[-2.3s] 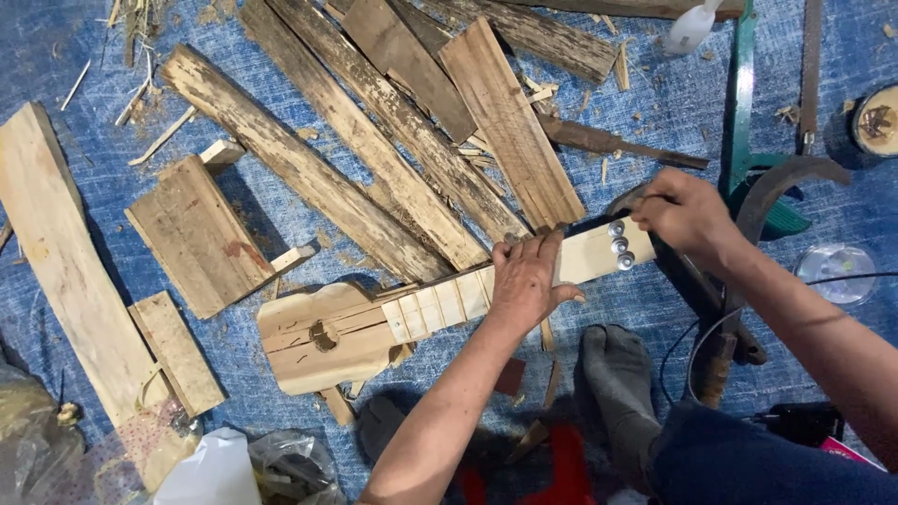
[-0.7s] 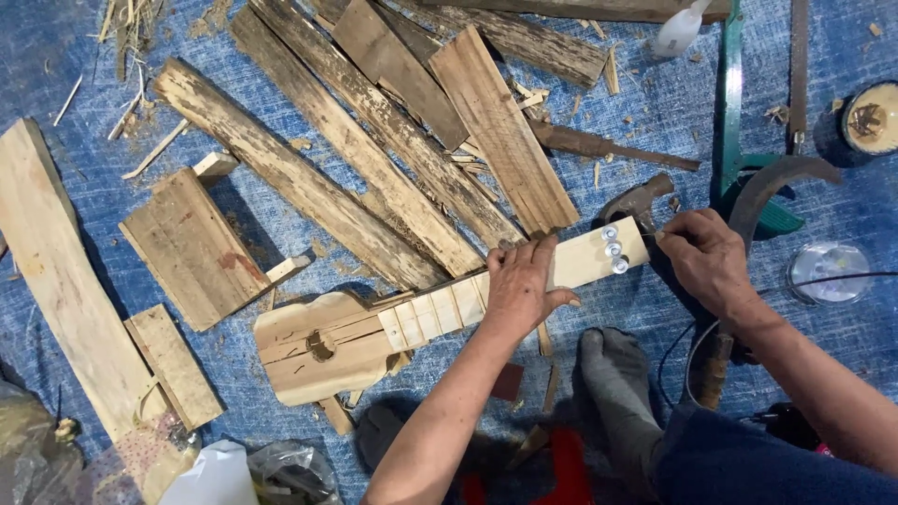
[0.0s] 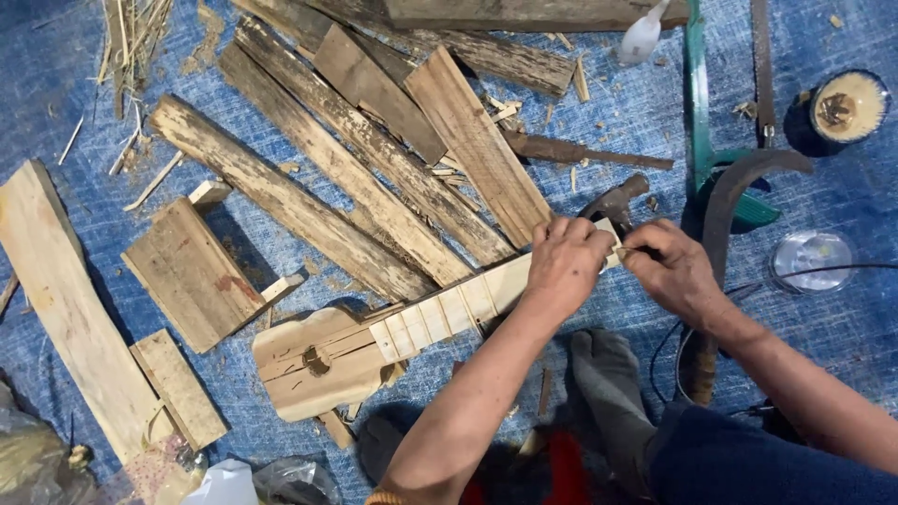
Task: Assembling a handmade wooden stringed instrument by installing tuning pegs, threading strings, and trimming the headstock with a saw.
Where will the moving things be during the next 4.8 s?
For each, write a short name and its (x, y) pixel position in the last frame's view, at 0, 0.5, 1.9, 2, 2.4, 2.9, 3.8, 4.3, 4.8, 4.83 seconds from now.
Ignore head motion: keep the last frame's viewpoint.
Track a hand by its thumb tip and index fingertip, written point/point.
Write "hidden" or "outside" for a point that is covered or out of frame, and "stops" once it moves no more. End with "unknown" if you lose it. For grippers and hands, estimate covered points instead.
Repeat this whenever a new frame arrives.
curved sickle with wooden handle: (716, 250) (714, 230) (679, 271) (680, 271) (669, 268) (702, 247) (669, 268) stops
thin clear instrument string: (619, 250) (562, 250) (556, 262) (553, 261) (555, 259) (551, 259) (561, 275) (550, 266) stops
left hand: (605, 254)/(607, 243) (548, 255)/(550, 249) (548, 267)/(551, 264) (547, 263)/(548, 260) (544, 257)/(544, 249) (546, 263)/(547, 259) (542, 265)/(539, 259) (540, 262)/(537, 259) stops
right hand: (624, 258)/(623, 249) (702, 236)/(743, 226) (673, 238)/(664, 219) (680, 236)/(663, 221) (680, 224)/(636, 218) (688, 184)/(686, 189) (576, 286)/(572, 278) (560, 282)/(556, 258) (564, 275)/(559, 255) (565, 275)/(560, 255)

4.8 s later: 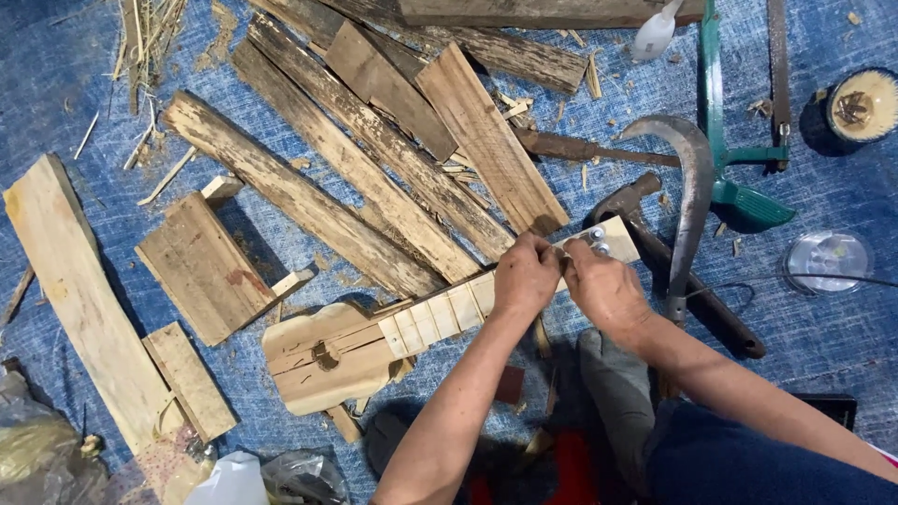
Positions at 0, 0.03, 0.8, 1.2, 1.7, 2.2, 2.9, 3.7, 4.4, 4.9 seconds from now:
thin clear instrument string: (561, 252) (561, 253) (557, 248) (561, 251) (563, 253) (565, 258) (563, 258) (568, 260) (571, 255) (539, 262)
left hand: (552, 255)/(550, 257) (552, 254)/(549, 257) (549, 253)/(549, 257) (550, 251)/(550, 251) (553, 256)/(561, 253) (553, 263)/(560, 257) (550, 266)/(561, 266) (557, 271)/(561, 271) (565, 263)/(566, 265) (491, 278)/(494, 276)
right hand: (573, 268)/(568, 247) (574, 267)/(569, 247) (566, 261)/(565, 249) (571, 266)/(571, 260) (569, 272)/(568, 263) (573, 271)/(570, 258) (566, 254)/(567, 253) (571, 256)/(571, 259) (581, 256)/(572, 250) (593, 254)/(581, 246)

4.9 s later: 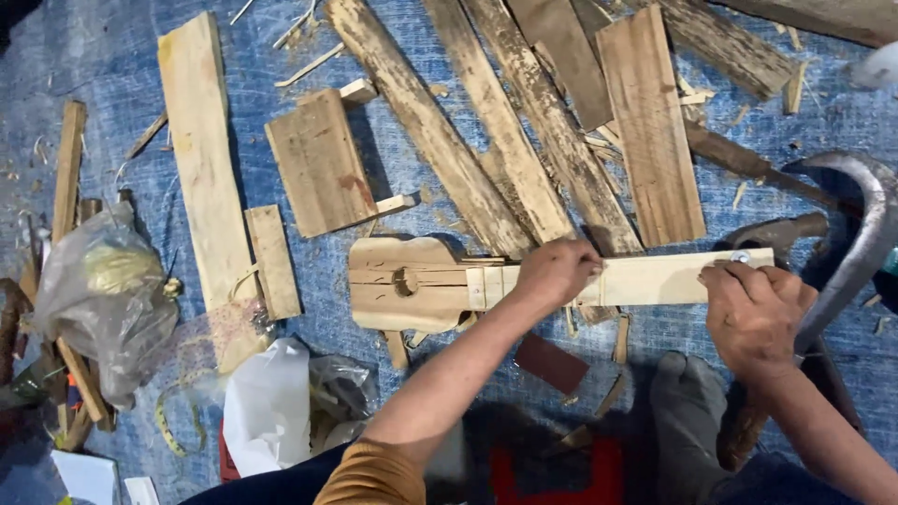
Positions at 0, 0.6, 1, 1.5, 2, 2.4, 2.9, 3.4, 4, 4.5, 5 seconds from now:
thin clear instrument string: (652, 269) (598, 261) (548, 251) (539, 252) (511, 262) (499, 263) (324, 298) (361, 261) (411, 248) (420, 246) (422, 249)
left hand: (594, 268)/(596, 268) (471, 241)/(475, 241) (385, 242)/(388, 238) (366, 248)/(369, 246) (349, 242)/(356, 238) (336, 253)/(342, 250) (309, 298)/(313, 304) (352, 271)/(353, 271) (384, 251)/(389, 249) (395, 251)/(399, 251) (400, 257)/(403, 255)
right hand: (717, 281)/(706, 268) (728, 276)/(719, 265) (737, 274)/(722, 261) (741, 273)/(727, 259) (702, 286)/(693, 281) (694, 278)/(687, 271) (670, 282)/(686, 298) (525, 240)/(526, 230) (436, 245)/(427, 242) (443, 244)/(438, 243) (441, 245)/(437, 243)

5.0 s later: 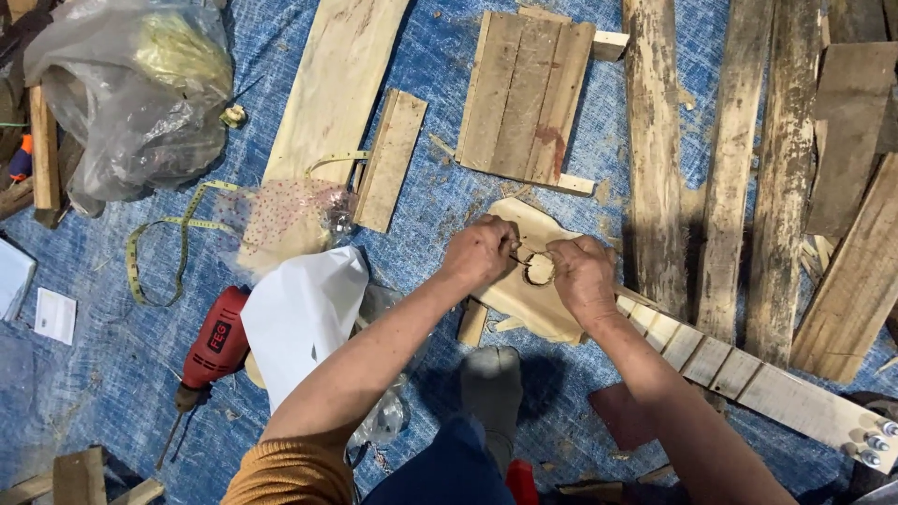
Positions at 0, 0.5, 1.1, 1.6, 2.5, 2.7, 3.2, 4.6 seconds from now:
thin clear instrument string: (533, 248) (534, 245) (557, 268) (557, 266) (562, 269) (569, 277) (584, 276) (568, 285)
left hand: (511, 245)/(510, 243) (509, 234)/(510, 233) (552, 270)/(554, 268) (537, 267)/(535, 260) (552, 255)/(557, 274) (566, 277)/(558, 285) (566, 275)/(560, 276) (563, 274)/(561, 270)
right hand: (551, 254)/(547, 249) (553, 253)/(549, 245) (565, 266)/(563, 256) (576, 266)/(571, 257) (578, 272)/(569, 262) (576, 274)/(569, 264) (603, 272)/(605, 259) (577, 292)/(574, 285)

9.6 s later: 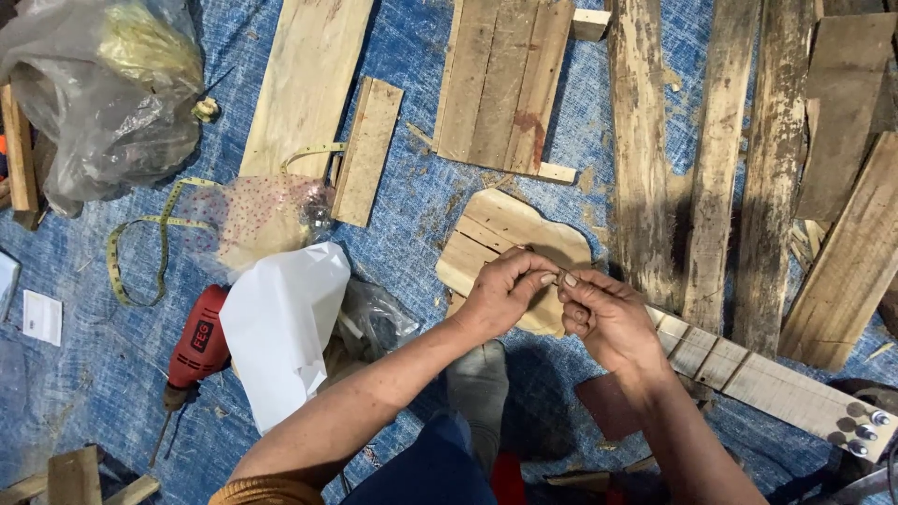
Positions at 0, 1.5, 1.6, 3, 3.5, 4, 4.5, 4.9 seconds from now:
thin clear instrument string: (557, 278) (543, 266) (540, 264) (523, 242) (519, 242) (508, 237) stops
left hand: (548, 274)/(553, 270) (540, 261)/(540, 264) (537, 258)/(537, 263) (497, 232)/(508, 231) (496, 238)/(504, 236) (472, 219)/(466, 205) (487, 227)/(474, 211) (486, 227)/(474, 208)
right hand: (565, 278)/(568, 279) (552, 265)/(548, 251) (547, 263)/(544, 245) (546, 237)/(542, 234) (540, 236)/(537, 233) (538, 236)/(535, 233) stops

